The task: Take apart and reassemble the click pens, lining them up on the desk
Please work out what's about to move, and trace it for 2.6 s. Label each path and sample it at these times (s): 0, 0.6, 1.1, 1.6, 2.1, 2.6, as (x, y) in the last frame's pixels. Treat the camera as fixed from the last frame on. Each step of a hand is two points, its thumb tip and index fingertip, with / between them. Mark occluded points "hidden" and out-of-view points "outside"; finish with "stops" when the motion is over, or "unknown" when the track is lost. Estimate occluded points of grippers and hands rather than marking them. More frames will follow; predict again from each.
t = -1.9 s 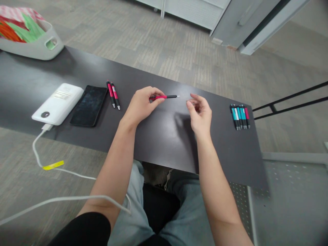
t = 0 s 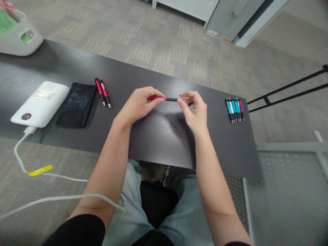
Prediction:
red click pen with black grip: (163, 99) (164, 99) (165, 97) (166, 98) (168, 99) (172, 98)
left hand: (165, 100)/(165, 101) (165, 102)/(165, 102) (166, 98)/(165, 100) (167, 99)/(166, 101) (168, 98)/(168, 102) (172, 100)/(173, 100)
right hand: (173, 96)/(179, 97) (171, 95)/(179, 109) (173, 94)/(179, 108) (174, 93)/(181, 108) (173, 93)/(180, 108) (179, 91)/(179, 101)

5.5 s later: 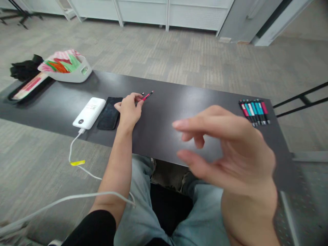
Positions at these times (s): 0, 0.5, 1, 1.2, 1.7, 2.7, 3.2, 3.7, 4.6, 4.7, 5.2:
red click pen (barrel): (145, 98) (208, 116) (233, 122) (232, 120) (226, 119) (223, 118) (223, 119) (215, 119) (204, 109) (204, 109) (207, 111)
black pen grip section: hidden (189, 115) (222, 113) (222, 110) (214, 109) (210, 110) (209, 110) (203, 111) (196, 101) (195, 102) (199, 105)
silver pen tip cone: hidden hidden (205, 103) (208, 103) (203, 103) (199, 103) (170, 103) hidden hidden hidden hidden
left hand: (144, 102)/(144, 99) (201, 114)/(198, 111) (223, 103)/(217, 105) (217, 100)/(216, 102) (212, 96)/(205, 104) (203, 94)/(200, 98) (170, 105)/(171, 105) (173, 110)/(173, 103) (202, 97)/(197, 102) (202, 97)/(196, 101) (205, 98)/(196, 102)
right hand: (182, 142)/(178, 123) (202, 120)/(208, 109) (217, 118)/(216, 125) (216, 115)/(208, 127) (205, 115)/(204, 119) (205, 116)/(208, 115) (206, 116)/(210, 117) (202, 116)/(205, 117) (191, 107)/(190, 115) (191, 108)/(190, 115) (195, 108)/(197, 117)

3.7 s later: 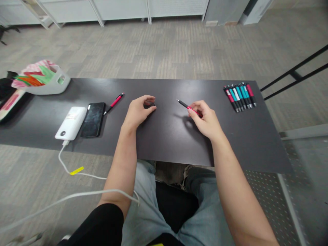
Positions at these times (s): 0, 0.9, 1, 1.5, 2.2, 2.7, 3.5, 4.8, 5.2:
red click pen (barrel): (193, 111) (176, 104) (176, 104) (179, 106) (179, 106) (183, 107) (184, 108) stops
black pen grip section: (183, 104) (169, 95) (169, 96) (174, 98) (175, 100) (176, 100) (162, 91) (160, 106) (160, 107)
left hand: (157, 107)/(156, 100) (175, 90)/(175, 95) (175, 90)/(174, 95) (179, 91)/(174, 96) (179, 89)/(172, 97) (179, 88)/(171, 96) (158, 80)/(158, 85) (161, 111)/(163, 103) (162, 111)/(163, 103)
right hand: (185, 109)/(189, 110) (168, 103)/(172, 110) (169, 103)/(172, 110) (172, 102)/(179, 111) (172, 101)/(177, 110) (169, 105)/(178, 107) (172, 104)/(178, 107) (174, 108)/(178, 110) (177, 110)/(178, 111)

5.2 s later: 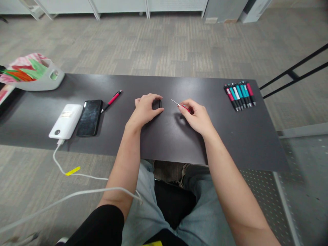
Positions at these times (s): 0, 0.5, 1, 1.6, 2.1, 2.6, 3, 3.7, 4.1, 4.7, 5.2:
red click pen (barrel): (185, 108) (185, 109) (197, 106) (193, 107) (193, 107) (193, 107) (193, 108) (192, 108) (189, 110) (196, 107) (197, 106)
thin white ink refill: (175, 102) (174, 105) (187, 100) (182, 102) (182, 103) (182, 103) (182, 103) (181, 103) (177, 107) (173, 103) (174, 106)
small pen spring: hidden hidden (163, 95) (166, 104) stops
left hand: (162, 109)/(163, 101) (175, 106)/(173, 105) (162, 96)/(162, 98) (166, 108)/(166, 105) (162, 110)/(165, 102) (160, 110)/(166, 103) (164, 109)/(166, 103) (164, 107)/(166, 104) (175, 107)/(177, 105) (169, 106)/(166, 109) (172, 111)/(177, 105)
right hand: (177, 108)/(178, 110) (176, 109)/(176, 111) (185, 105)/(188, 107) (183, 107)/(185, 109) (184, 107)/(185, 109) (183, 107)/(185, 110) (183, 108)/(185, 110) (183, 108)/(183, 110) (179, 110)/(176, 113) (184, 106)/(186, 102) (186, 104)/(192, 102)

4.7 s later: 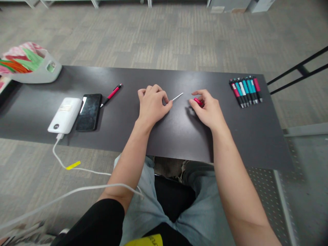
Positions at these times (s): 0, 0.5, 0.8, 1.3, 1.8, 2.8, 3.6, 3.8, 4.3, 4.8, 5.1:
red click pen (barrel): (199, 103) (201, 102) (195, 102) (190, 103) (185, 102) (188, 99) (184, 104) (183, 103) stops
left hand: (171, 101)/(168, 105) (174, 107)/(179, 100) (173, 106)/(176, 100) (170, 102)/(173, 96) (168, 99)/(166, 91) (166, 99)/(169, 95) (163, 97)/(164, 94) (163, 96)/(164, 93) (141, 84)/(143, 82) (140, 90)/(144, 88) (142, 90)/(146, 90)
right hand: (187, 102)/(189, 98) (189, 100)/(196, 97) (187, 102)/(188, 101) (183, 103)/(185, 103) (178, 103)/(179, 105) (184, 102)/(191, 103) (184, 115)/(180, 104) (182, 113)/(180, 102) (196, 96)/(191, 93) stops

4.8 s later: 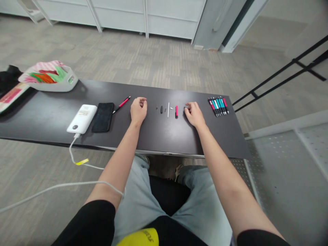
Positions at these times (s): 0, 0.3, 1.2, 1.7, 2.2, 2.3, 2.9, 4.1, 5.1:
red click pen (barrel): (177, 111) (177, 111) (177, 111) (177, 111) (177, 111) (177, 111) (177, 111) (191, 109) (174, 98)
small white click mechanism piece: (172, 109) (172, 109) (172, 109) (172, 109) (172, 109) (172, 109) (172, 109) hidden (164, 90)
left hand: (144, 101)/(147, 101) (146, 102)/(149, 102) (148, 104)/(150, 104) (146, 102)/(150, 102) (146, 102)/(149, 103) (146, 101)/(149, 103) (147, 102)/(150, 104) (171, 109)/(171, 109) (162, 91)/(163, 92)
right hand: (185, 109)/(181, 107) (185, 109)/(181, 107) (185, 108)/(181, 108) (185, 108)/(182, 106) (184, 107)/(181, 106) (184, 107)/(181, 106) (183, 108)/(180, 107) (186, 110)/(191, 111) (171, 100)/(174, 100)

